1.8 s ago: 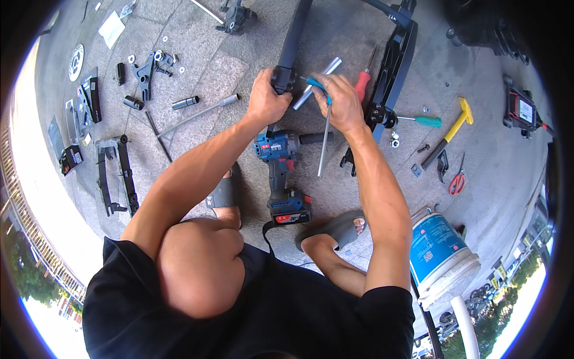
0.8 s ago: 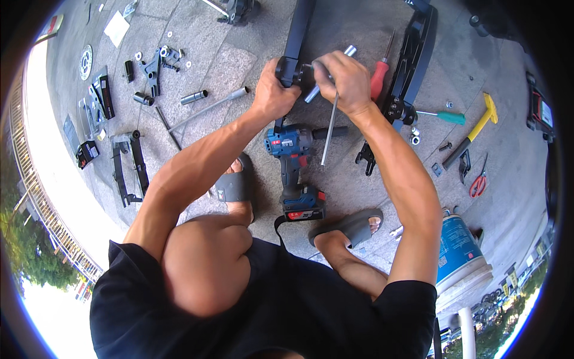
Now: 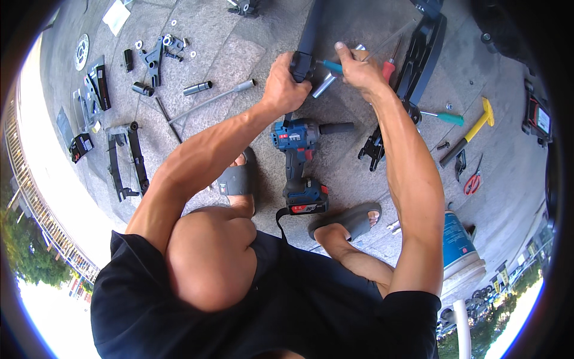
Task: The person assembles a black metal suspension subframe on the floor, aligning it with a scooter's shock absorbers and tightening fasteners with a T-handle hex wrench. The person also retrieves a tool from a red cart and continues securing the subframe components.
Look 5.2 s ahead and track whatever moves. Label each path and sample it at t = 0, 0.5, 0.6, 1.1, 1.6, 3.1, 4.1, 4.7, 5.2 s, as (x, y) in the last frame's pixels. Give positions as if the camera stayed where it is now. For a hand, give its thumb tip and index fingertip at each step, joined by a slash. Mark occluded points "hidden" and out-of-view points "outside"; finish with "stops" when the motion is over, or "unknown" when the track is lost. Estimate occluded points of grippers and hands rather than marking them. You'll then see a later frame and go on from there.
teal T-handle hex wrench: (348, 68) (351, 96) (347, 99) (340, 102) (345, 101) (347, 85) (345, 96) (364, 84) (374, 70)
black metal suspension subframe: (416, 63) (415, 61) (416, 63) (414, 65) (414, 67) (416, 66) (413, 74) (415, 68) (416, 60)
right hand: (336, 45)/(340, 68) (333, 84)/(336, 72) (329, 85)/(333, 73) (326, 86)/(327, 73) (330, 70)/(333, 72) (323, 73)/(325, 64) (330, 62)/(333, 62) (344, 54)/(342, 72) (350, 52)/(342, 78)

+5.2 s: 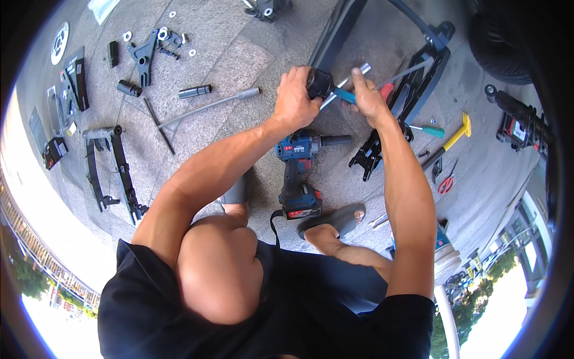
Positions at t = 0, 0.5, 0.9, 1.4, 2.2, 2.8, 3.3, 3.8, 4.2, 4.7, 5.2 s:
teal T-handle hex wrench: (375, 88) (394, 165) (412, 185) (391, 172) (392, 164) (369, 89) (375, 85) (375, 83) (377, 87) (361, 118) (355, 107)
left hand: (316, 98)/(311, 72) (340, 143)/(337, 108) (386, 113)/(373, 107) (387, 111)/(381, 109) (373, 182)/(392, 145) (370, 103)/(366, 99) (380, 99)/(374, 94) (382, 99)/(375, 93) (376, 111)/(380, 101) (365, 108)/(383, 103) (360, 109)/(377, 98)
right hand: (355, 68)/(343, 91) (392, 140)/(386, 120) (405, 168)/(400, 156) (384, 161)/(379, 158) (386, 176)/(399, 142) (398, 130)/(401, 118) (395, 130)/(402, 117) (391, 128)/(400, 114) stops

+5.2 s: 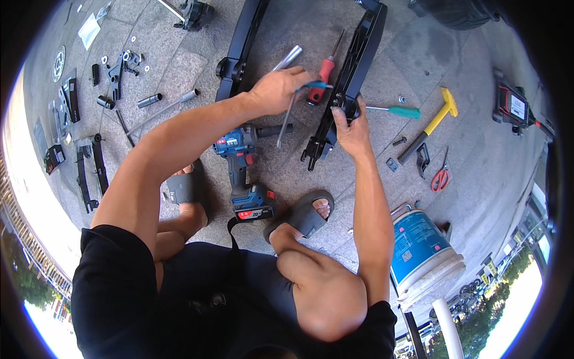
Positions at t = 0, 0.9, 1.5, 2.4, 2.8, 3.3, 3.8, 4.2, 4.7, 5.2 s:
teal T-handle hex wrench: (294, 93) (312, 72) (307, 101) (308, 81) (314, 76) (313, 81) (301, 113) (307, 85) (314, 78) (313, 83)
left hand: (300, 94)/(317, 79) (320, 94)/(312, 96) (305, 105)/(317, 93) (316, 104)/(311, 99) (319, 100)/(312, 101) (318, 108)/(319, 104) (304, 102)/(328, 99) (310, 106)/(313, 98) (323, 99)/(315, 100) (324, 109)/(319, 108)

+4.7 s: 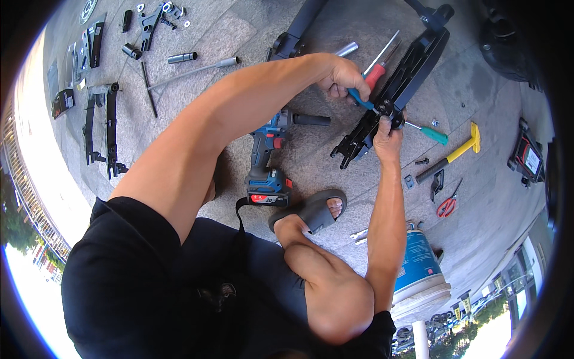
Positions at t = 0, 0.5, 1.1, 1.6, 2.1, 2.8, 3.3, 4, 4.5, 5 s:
teal T-handle hex wrench: (362, 78) (359, 82) (360, 101) (349, 104) (362, 78) (364, 73) (361, 92) (360, 66) (367, 66) (365, 67)
left hand: (366, 102)/(358, 100) (365, 111)/(359, 108) (352, 110)/(360, 101) (353, 107)/(364, 99) (370, 108)/(359, 105) (371, 103)/(362, 101) (357, 105)/(365, 96) (366, 96)/(358, 90) (374, 97)/(363, 94) (371, 100)/(363, 96)

